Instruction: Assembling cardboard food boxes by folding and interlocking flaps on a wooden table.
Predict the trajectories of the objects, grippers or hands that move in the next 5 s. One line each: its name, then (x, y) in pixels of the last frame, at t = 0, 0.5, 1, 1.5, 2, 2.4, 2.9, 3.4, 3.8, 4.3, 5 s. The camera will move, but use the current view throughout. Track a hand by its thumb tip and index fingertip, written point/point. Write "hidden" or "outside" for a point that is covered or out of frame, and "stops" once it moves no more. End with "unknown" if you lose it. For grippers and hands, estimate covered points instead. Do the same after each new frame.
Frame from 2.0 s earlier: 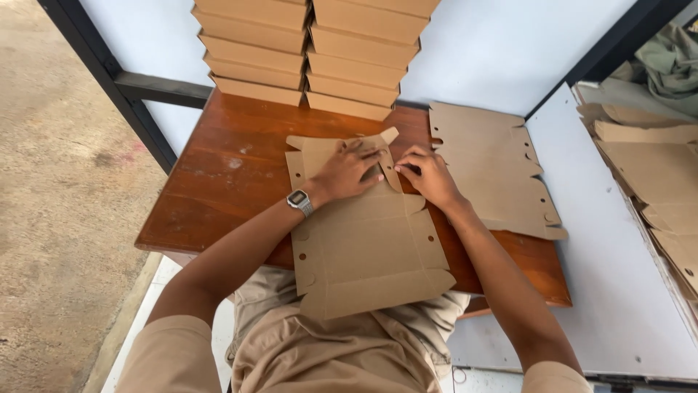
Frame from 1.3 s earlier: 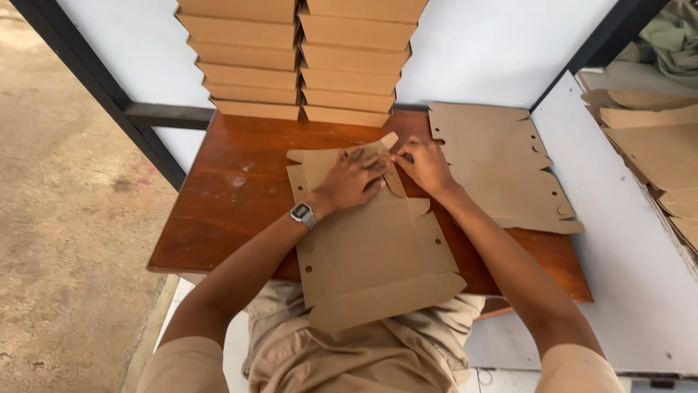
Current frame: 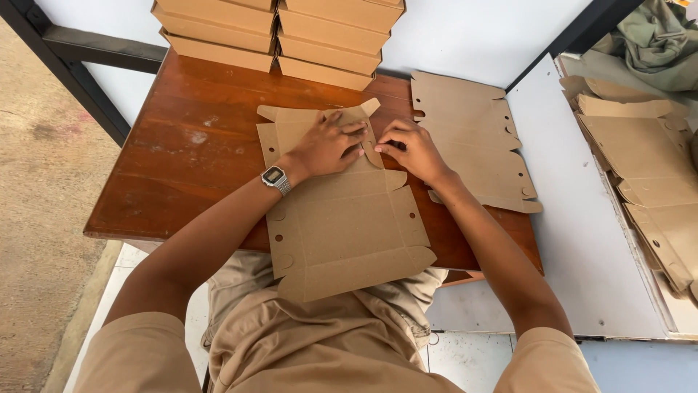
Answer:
flat brown cardboard box blank: (341, 199) (340, 200) (340, 200) (333, 196) (324, 191) (322, 189) (321, 189) (320, 189) (319, 189) (319, 189) (314, 177)
left hand: (361, 152)/(367, 138) (360, 152)/(364, 138) (357, 156)/(376, 157) (366, 166)/(367, 162) (367, 151)/(364, 155) (366, 163)/(361, 155) (360, 170)/(365, 155) (359, 170)/(365, 155) (360, 169)/(365, 155) (360, 169)/(362, 151) (355, 155)/(332, 112)
right hand: (379, 147)/(380, 147) (383, 164)/(382, 157) (387, 160)/(385, 155) (390, 158)/(401, 160) (384, 152)/(367, 135) (369, 173)/(367, 158) (374, 166)/(377, 166) (374, 160)/(378, 160) (373, 169)/(376, 168) (369, 186)/(374, 180) (384, 158)/(386, 154)

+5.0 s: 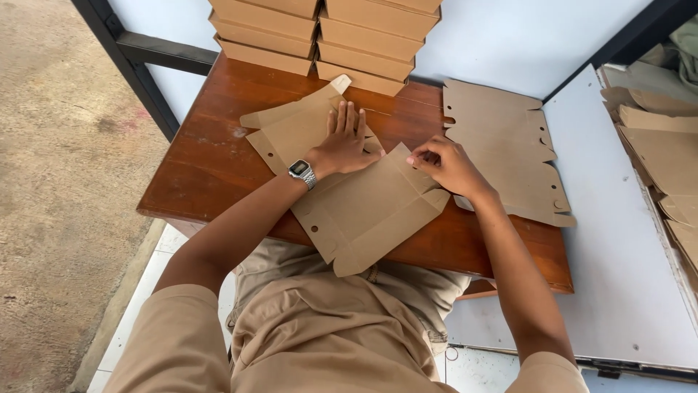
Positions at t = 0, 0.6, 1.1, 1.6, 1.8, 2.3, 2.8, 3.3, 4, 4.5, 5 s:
flat brown cardboard box blank: (341, 175) (341, 176) (338, 175) (337, 175) (337, 175) (337, 175) (336, 175) (336, 175) (335, 175) (327, 169) (325, 170)
left hand: (382, 156)/(363, 114) (382, 156)/(364, 115) (392, 153)/(363, 112) (380, 177)/(338, 115) (380, 178)/(337, 115) (379, 178)/(338, 115) (379, 177)/(337, 115) (378, 179)/(338, 115) (377, 178)/(336, 114) (365, 179)/(331, 113) (364, 181)/(331, 114)
right hand: (411, 159)/(413, 156) (418, 147)/(417, 148) (395, 178)/(385, 178) (400, 181)/(397, 179) (397, 174)/(394, 175) (389, 159)/(388, 158) (396, 175)/(398, 172) (411, 196)/(407, 187) (410, 206)/(407, 186) (425, 175)/(429, 178) (421, 200)/(414, 195)

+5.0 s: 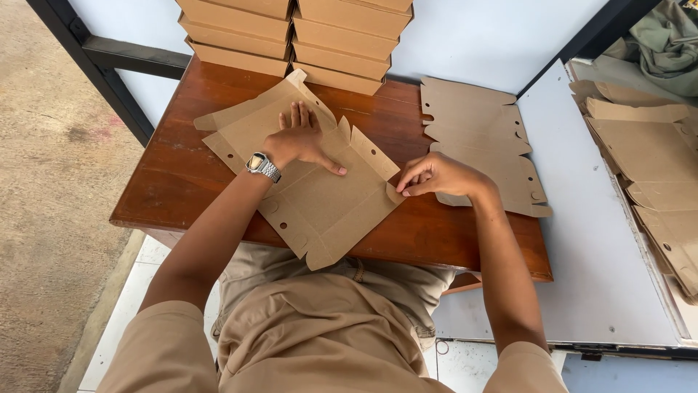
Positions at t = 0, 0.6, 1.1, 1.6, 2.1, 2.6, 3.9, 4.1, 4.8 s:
flat brown cardboard box blank: (306, 171) (306, 170) (306, 169) (306, 169) (304, 169) (310, 190) (336, 224) stops
left hand: (347, 181)/(310, 115) (348, 181)/(311, 114) (349, 182)/(312, 114) (348, 182)/(312, 114) (351, 182)/(314, 114) (326, 217)/(346, 188) (354, 174)/(362, 152) (364, 168)/(369, 145) (362, 169)/(369, 158)
right hand: (403, 196)/(396, 193) (394, 184)/(403, 182) (394, 183)/(408, 184) (389, 185)/(416, 183) (402, 200)/(404, 192) (482, 136)/(458, 153) (400, 126)/(398, 144) (388, 139)/(379, 136) (387, 143)/(387, 142)

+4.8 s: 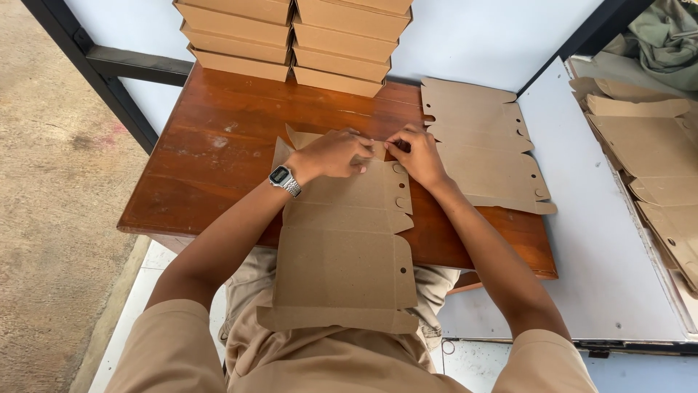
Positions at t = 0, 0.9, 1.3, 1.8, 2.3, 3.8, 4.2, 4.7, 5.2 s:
flat brown cardboard box blank: (344, 229) (343, 229) (353, 210) (354, 208) (352, 208) (352, 207) (351, 207) (351, 208) (357, 200)
left hand: (364, 170)/(371, 159) (364, 176)/(372, 158) (360, 164)/(364, 130) (359, 163)/(358, 143) (365, 169)/(363, 145) (365, 167)/(364, 144) (366, 165)/(364, 144) (367, 169)/(366, 145) (374, 182)/(371, 122)
right hand: (388, 144)/(388, 143) (384, 154)/(386, 144) (409, 134)/(420, 146) (399, 137)/(403, 143) (380, 169)/(376, 164) (377, 135)/(383, 136) (383, 162)/(384, 159) (389, 178)/(390, 175) (389, 168)/(394, 167)

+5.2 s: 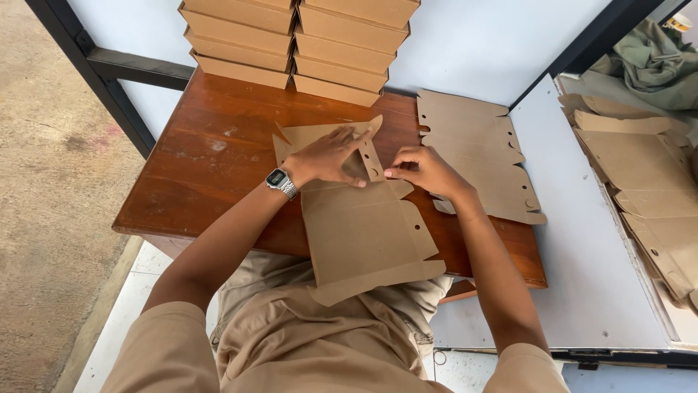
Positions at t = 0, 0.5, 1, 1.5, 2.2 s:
left hand: (371, 189)/(369, 131) (359, 186)/(355, 163) (376, 181)/(359, 164) (374, 190)/(361, 163) (375, 188)/(367, 157)
right hand: (387, 175)/(391, 175) (397, 166)/(417, 178) (378, 187)/(379, 191) (384, 180)/(384, 178) (382, 176)/(387, 173)

